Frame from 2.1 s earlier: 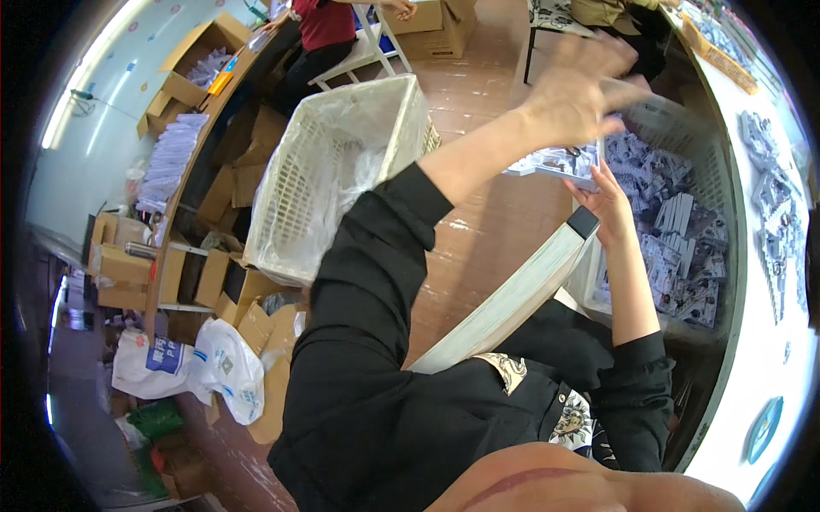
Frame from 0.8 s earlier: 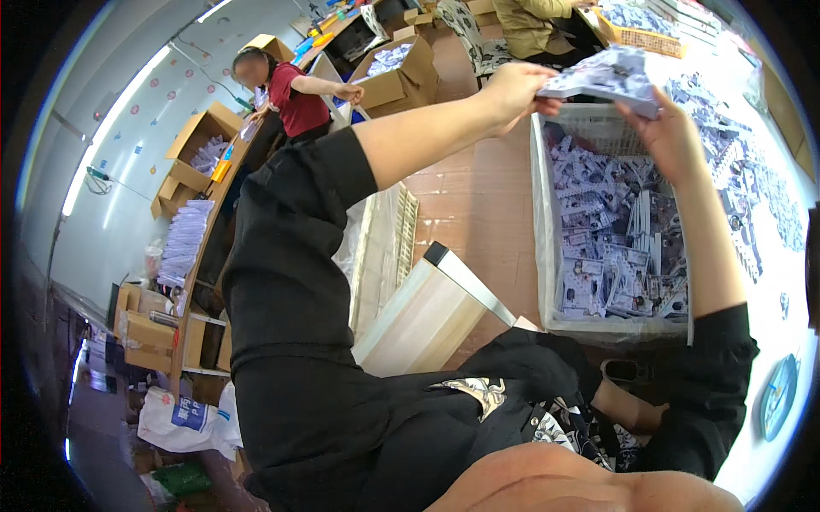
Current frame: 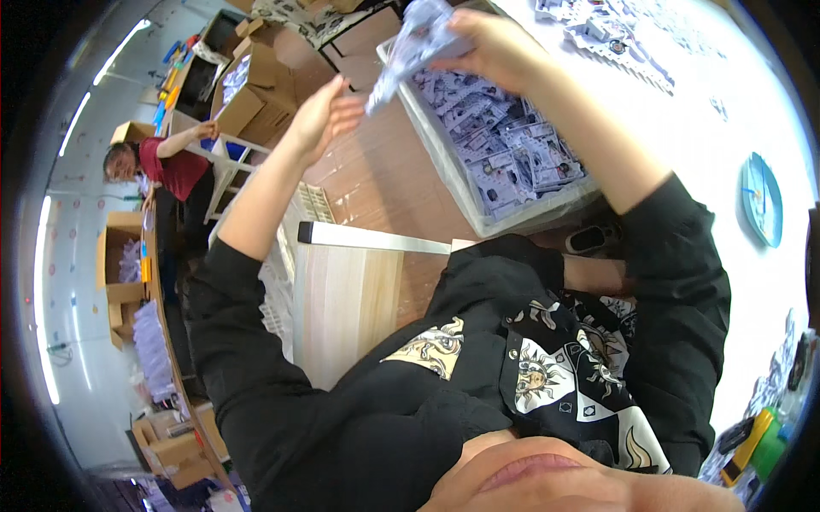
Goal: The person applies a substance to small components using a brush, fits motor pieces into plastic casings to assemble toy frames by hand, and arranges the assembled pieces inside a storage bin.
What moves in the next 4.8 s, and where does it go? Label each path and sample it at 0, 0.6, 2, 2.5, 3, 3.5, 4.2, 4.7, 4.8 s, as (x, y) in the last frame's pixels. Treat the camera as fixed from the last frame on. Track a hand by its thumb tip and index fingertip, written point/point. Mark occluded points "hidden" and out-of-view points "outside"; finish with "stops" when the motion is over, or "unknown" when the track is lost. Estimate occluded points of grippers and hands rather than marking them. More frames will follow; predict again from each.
white plastic toy casing stack: (413, 45) (430, 107) (632, 12) (643, 60) (640, 64) (645, 77) (645, 85) (571, 113) (579, 117)
left hand: (341, 75)/(351, 84) (385, 93)/(415, 82) outside (623, 30)/(618, 29) (615, 49)/(580, 30) (632, 49)/(615, 55) (625, 89)/(605, 56) (597, 110)/(576, 83) (572, 108)/(551, 87)
right hand: (446, 31)/(435, 22) (419, 91)/(432, 83) (644, 12)/(634, 16) (686, 79)/(693, 79) (676, 74)/(671, 79) (678, 76)/(674, 81) (669, 61)/(665, 61) (639, 93)/(637, 86) (614, 82)/(610, 78)

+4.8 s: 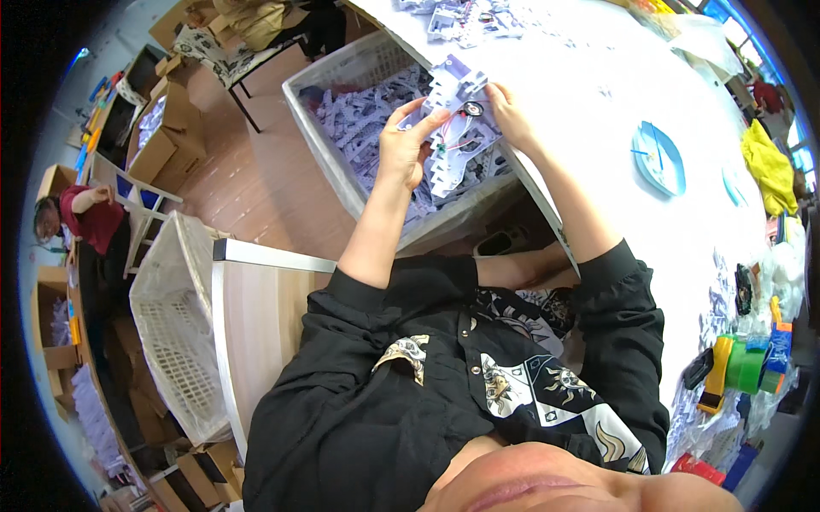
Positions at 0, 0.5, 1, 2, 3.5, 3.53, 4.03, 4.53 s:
white plastic toy casing stack: (457, 122) (386, 117) (398, 183) (408, 137) (381, 91) (381, 88) (372, 87) hidden
left hand: (448, 113)/(428, 98) (379, 141)/(359, 130) (381, 173)/(371, 159) (398, 143)/(386, 142) (377, 97)/(368, 100) (376, 92)/(366, 96) (362, 93)/(350, 103) (408, 91)/(397, 96)
right hand: (489, 84)/(486, 81) (406, 76)/(410, 60) (303, 242)/(279, 232) (464, 116)/(430, 91) (477, 145)/(456, 128) (480, 146)/(460, 129) (482, 156)/(468, 142) (486, 168)/(469, 158)

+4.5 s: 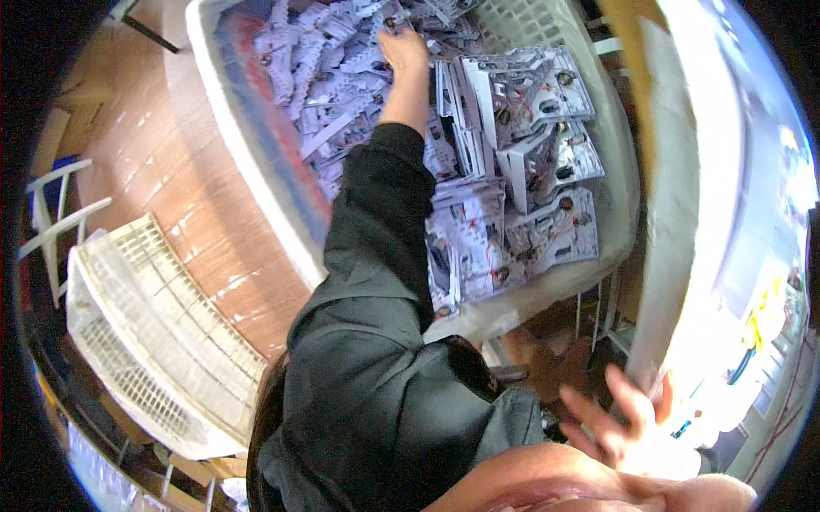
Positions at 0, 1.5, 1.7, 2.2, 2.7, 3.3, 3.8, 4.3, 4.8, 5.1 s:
white plastic toy casing stack: hidden (668, 113) (668, 158) (655, 221) outside (285, 381) (395, 309) (373, 175) (361, 145) (338, 105)
left hand: (405, 29)/(380, 31) (653, 167)/(659, 77) (688, 223)/(697, 139) (638, 273)/(646, 195) (344, 371)/(231, 320) (282, 219)/(207, 206) (385, 246)/(335, 213) (381, 175)/(334, 150) (368, 153)/(342, 138) (345, 122)/(312, 110)
right hand: (579, 431)/(568, 414) (668, 84)/(656, 69) (662, 127)/(652, 115) (676, 198)/(668, 168) (682, 261)/(663, 194) (607, 238)/(630, 203) (610, 259)/(674, 177) (629, 286)/(689, 224) (661, 298)/(701, 236) (665, 310)/(703, 230)

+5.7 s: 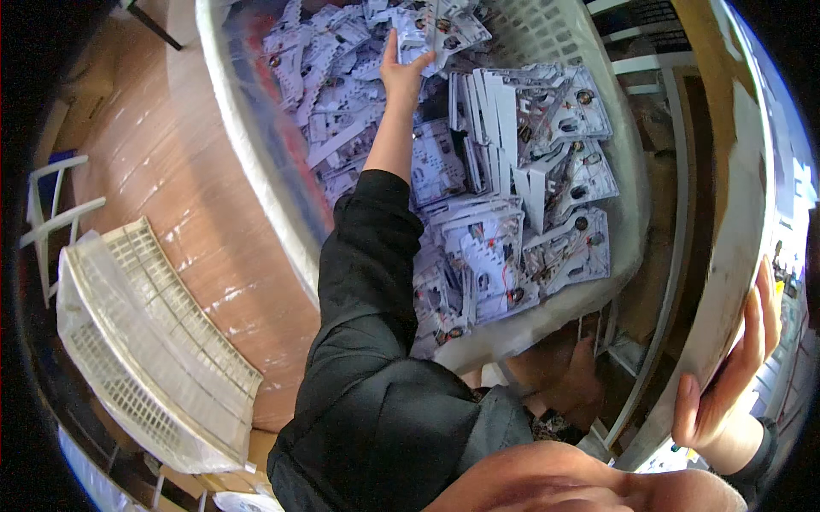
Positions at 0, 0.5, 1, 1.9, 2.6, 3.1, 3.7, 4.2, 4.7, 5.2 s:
white plastic toy casing stack: (433, 32) (468, 25) (487, 44) (487, 49) (485, 51) (484, 49) (476, 37) (475, 41) (465, 43) hidden
left hand: (433, 57)/(395, 31) (464, 45)/(440, 14) (479, 59)/(477, 27) (471, 52)/(471, 31) (465, 51)/(461, 29) (475, 58)/(466, 57) (464, 59)/(463, 58) (456, 43)/(457, 40) (430, 72)/(432, 69) (368, 139)/(370, 128)
right hand: (701, 367)/(758, 279) (683, 383)/(754, 313) (686, 344)/(751, 274) (684, 339)/(748, 269) (682, 332)/(741, 261) (682, 330)/(739, 256) (682, 320)/(736, 243) (689, 329)/(737, 245) (695, 373)/(754, 295) (700, 313)/(745, 259)

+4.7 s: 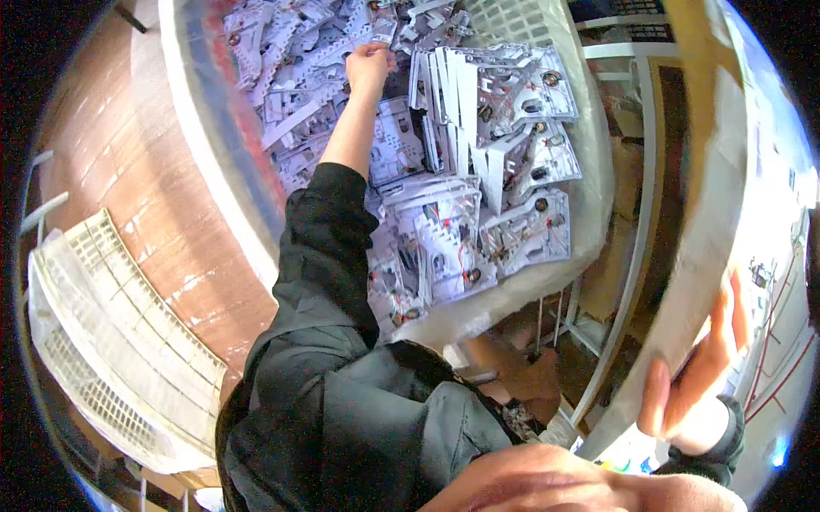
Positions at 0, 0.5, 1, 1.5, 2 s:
left hand: (384, 51)/(387, 49) (316, 122)/(318, 110) (279, 143)/(284, 128) (379, 105)/(376, 100) (372, 123)/(368, 124)
right hand: (662, 362)/(728, 285) (666, 301)/(720, 249) (648, 275)/(712, 217) (686, 324)/(712, 249) (682, 369)/(753, 287)

